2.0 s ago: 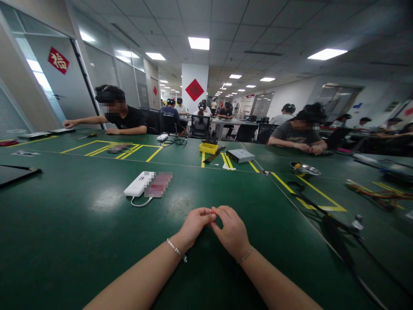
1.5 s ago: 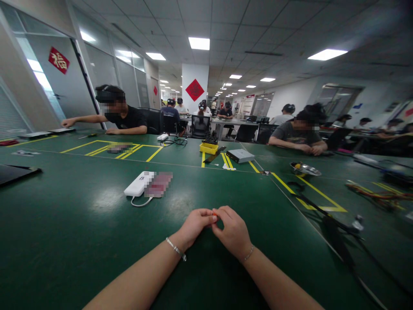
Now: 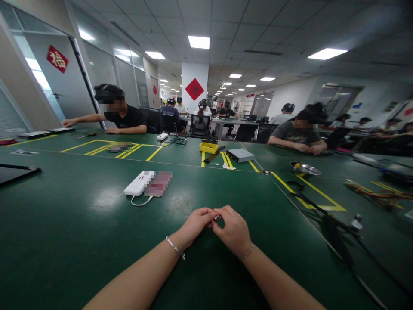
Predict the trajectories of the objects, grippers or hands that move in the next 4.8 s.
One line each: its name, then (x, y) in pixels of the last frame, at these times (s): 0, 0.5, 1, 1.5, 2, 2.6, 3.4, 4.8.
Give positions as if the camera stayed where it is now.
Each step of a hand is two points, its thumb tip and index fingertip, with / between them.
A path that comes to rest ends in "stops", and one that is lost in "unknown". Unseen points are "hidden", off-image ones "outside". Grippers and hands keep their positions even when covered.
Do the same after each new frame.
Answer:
small orange plastic cap: (217, 216) (232, 203) (263, 209) (292, 215) hidden hidden hidden hidden
small dark and silver switch body: (216, 219) (232, 205) (263, 211) (292, 217) hidden hidden hidden hidden
left hand: (218, 214)/(218, 219) (213, 212)/(215, 209) (210, 216)/(211, 207) (210, 214)/(213, 205) (211, 223)/(212, 206) (212, 224)/(213, 209) (212, 224)/(214, 211) (213, 214)/(215, 214)
right hand: (217, 220)/(214, 213) (233, 208)/(231, 202) (288, 214)/(292, 214) (242, 206)/(238, 198) (268, 210)/(261, 200) (283, 211)/(282, 211) (284, 207)/(281, 206) (282, 214)/(280, 211)

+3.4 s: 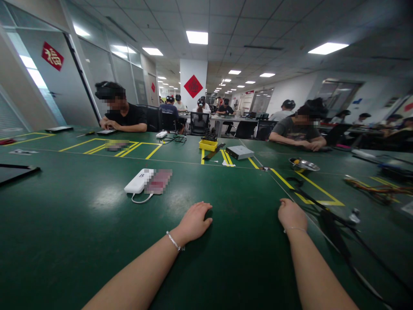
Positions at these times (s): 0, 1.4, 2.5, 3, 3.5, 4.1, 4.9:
left hand: (212, 220)/(213, 207) (213, 209)/(215, 209) (217, 208)/(217, 209) stops
right hand: (284, 203)/(280, 202) (281, 209)/(279, 206) (227, 211)/(224, 201) (224, 206)/(224, 201) (228, 199)/(224, 200) (225, 204)/(223, 199) (227, 201)/(224, 200)

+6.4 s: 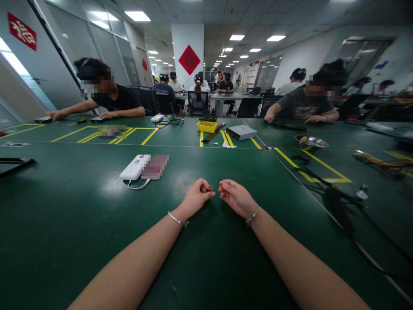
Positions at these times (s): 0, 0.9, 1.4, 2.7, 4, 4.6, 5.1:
small orange plastic cap: hidden (220, 187) (222, 186) (216, 189) hidden hidden (284, 186)
small dark and silver switch body: (210, 189) (212, 190) (217, 190) (214, 187) hidden hidden (283, 187)
left hand: (214, 194)/(209, 190) (215, 196)/(209, 191) (216, 191)/(216, 190) (216, 189)/(213, 185) (210, 193)/(215, 189) (211, 193)/(215, 187) (215, 200)/(219, 189)
right hand: (224, 185)/(222, 184) (222, 187)/(222, 184) (224, 184)/(222, 184) (213, 196)/(212, 183) (275, 181)/(278, 181) (277, 183)/(293, 181) (228, 193)/(226, 184)

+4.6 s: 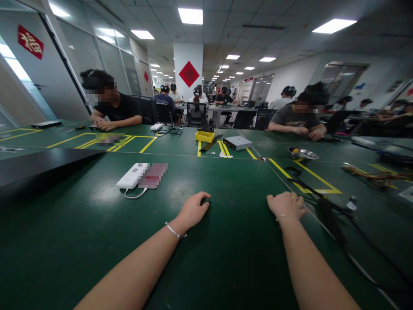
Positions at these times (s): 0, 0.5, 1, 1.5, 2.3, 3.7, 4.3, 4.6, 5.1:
small orange plastic cap: hidden (277, 197) (277, 197) (277, 197) (277, 197) hidden (218, 201) stops
small dark and silver switch body: hidden (277, 198) hidden hidden hidden (208, 199) stops
left hand: (207, 203)/(211, 197) (211, 210)/(216, 199) (211, 212)/(216, 203) (212, 212)/(216, 203) (213, 205)/(216, 198) (212, 204)/(209, 198) (208, 199)/(211, 197) stops
right hand: (271, 193)/(286, 192) (224, 203)/(222, 194) (276, 201)/(270, 192) (274, 192)/(271, 191) (214, 206)/(206, 202) (216, 199)/(215, 198) (220, 198)/(219, 197) stops

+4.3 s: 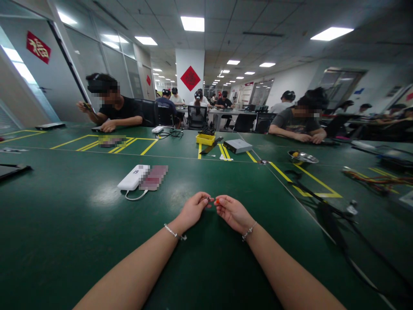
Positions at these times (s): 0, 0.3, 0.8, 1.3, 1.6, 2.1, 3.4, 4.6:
left hand: (208, 201)/(211, 199) (207, 200)/(210, 199) (208, 200)/(212, 199) (211, 208)/(211, 199) (211, 206)/(211, 199) (210, 205)/(214, 198) (214, 209)/(214, 201) (213, 207)/(214, 200)
right hand: (220, 200)/(219, 199) (220, 200)/(218, 198) (221, 198)/(220, 197) (220, 202)/(220, 198) (220, 198)/(218, 197) (219, 201)/(218, 198) (216, 200)/(217, 200) (214, 206)/(213, 201)

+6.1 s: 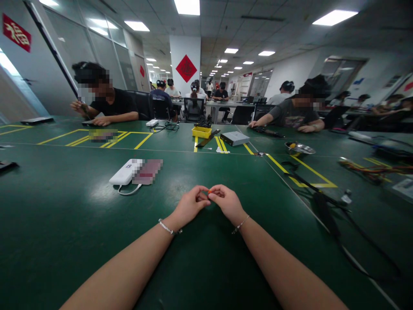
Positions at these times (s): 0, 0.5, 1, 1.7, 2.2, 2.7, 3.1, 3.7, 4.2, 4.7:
small orange plastic cap: (208, 193) (244, 193) (278, 193) (278, 193) (278, 193) (278, 193) (278, 193) (244, 193) (211, 193) (213, 194)
small dark and silver switch body: (208, 196) (245, 195) (278, 194) (275, 192) (274, 190) (234, 182) (208, 198) (201, 190) (206, 195) (206, 195)
left hand: (209, 203)/(209, 192) (207, 200)/(209, 197) (205, 198)/(206, 184) (207, 206)/(212, 194) (207, 208)/(212, 197) (208, 199)/(210, 192) (208, 200)/(210, 191) (203, 194)/(204, 188) (210, 203)/(208, 195) (207, 195)/(209, 188)
right hand: (212, 193)/(212, 190) (277, 190)/(276, 190) (229, 189)/(230, 178) (279, 195)/(271, 185) (275, 190)/(272, 187) (237, 186)/(235, 183) (216, 198)/(211, 187) (271, 194)/(267, 193) (216, 195)/(215, 189) (218, 193)/(217, 190)

